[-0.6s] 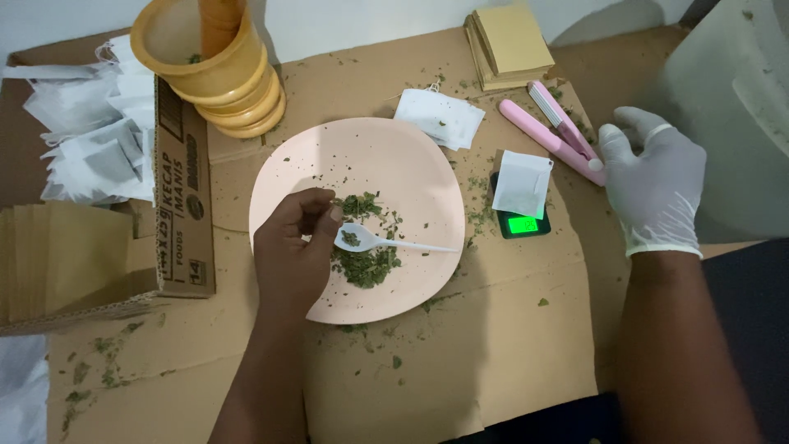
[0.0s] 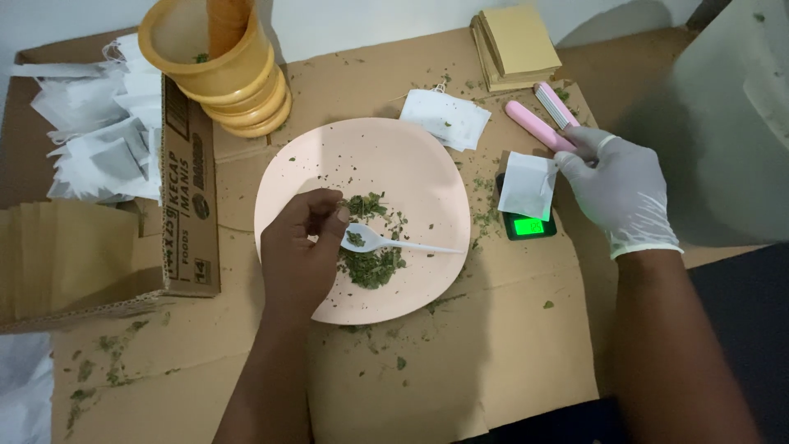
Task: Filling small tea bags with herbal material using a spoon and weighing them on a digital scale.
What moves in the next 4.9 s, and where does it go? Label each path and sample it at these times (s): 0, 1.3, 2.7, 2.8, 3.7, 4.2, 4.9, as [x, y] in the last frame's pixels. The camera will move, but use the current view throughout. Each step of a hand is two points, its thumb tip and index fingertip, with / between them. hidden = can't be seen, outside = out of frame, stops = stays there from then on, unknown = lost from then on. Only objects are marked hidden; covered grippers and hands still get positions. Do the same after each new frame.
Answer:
small white tea bag with herbs: [528, 186] [499, 164] [333, 204] [334, 204] [377, 228] stops
white plastic spoon: [387, 242] [387, 242] [389, 235] [393, 226] [418, 189] stops
left hand: [343, 211]/[341, 198] [353, 217]/[350, 204] [311, 200]/[320, 196] [312, 200]/[319, 196] [360, 222]/[366, 216] stops
right hand: [562, 155]/[565, 134] [529, 143]/[528, 110] [403, 246]/[401, 221] [421, 238]/[413, 220] [448, 199]/[453, 181] stops

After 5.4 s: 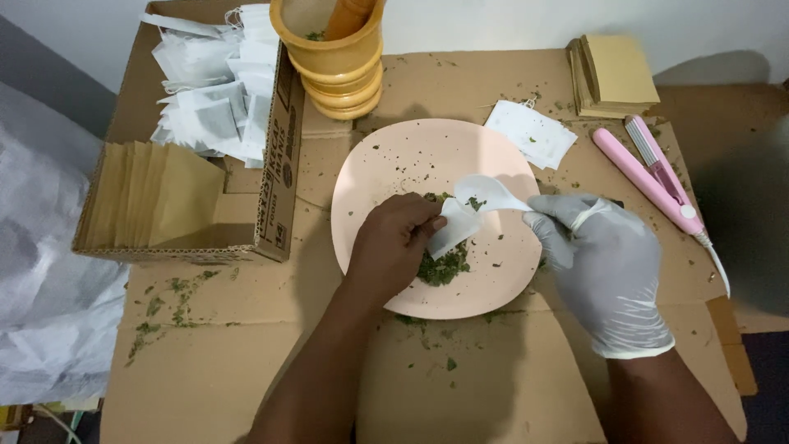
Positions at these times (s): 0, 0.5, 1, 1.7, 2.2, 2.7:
small white tea bag with herbs: [451, 227] [416, 188] [414, 191] stops
white plastic spoon: [502, 199] [500, 207] [457, 240] stops
left hand: [437, 217]/[427, 235] [400, 188]/[406, 177] [398, 189]/[399, 182] stops
right hand: [533, 212]/[535, 199] [525, 223]/[518, 211] [525, 222]/[524, 199] [631, 219]/[605, 188] [635, 228]/[599, 194] [621, 217]/[602, 193]

